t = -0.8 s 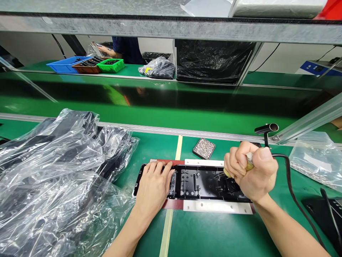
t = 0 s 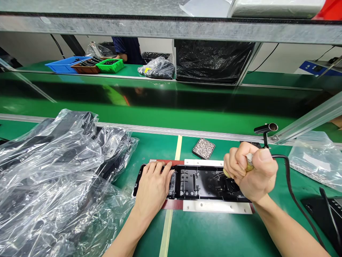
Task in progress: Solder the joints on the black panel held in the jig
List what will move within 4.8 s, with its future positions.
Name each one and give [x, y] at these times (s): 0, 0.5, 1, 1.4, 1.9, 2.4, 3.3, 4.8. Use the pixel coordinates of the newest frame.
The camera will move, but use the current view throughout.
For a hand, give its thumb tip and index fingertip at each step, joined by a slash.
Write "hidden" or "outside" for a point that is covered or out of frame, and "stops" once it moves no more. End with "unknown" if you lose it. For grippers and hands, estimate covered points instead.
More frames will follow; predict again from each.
yellow-handled corded soldering tool: [242, 166] [242, 166] [242, 166] [241, 166] [241, 165] [241, 165] [239, 163] [250, 169]
right hand: [257, 145]/[245, 169] [259, 144]/[246, 169] [256, 144]/[245, 169] [256, 143]/[244, 168] [256, 141]/[244, 166] [256, 140]/[244, 165] [250, 140]/[240, 163] [273, 134]/[258, 169]

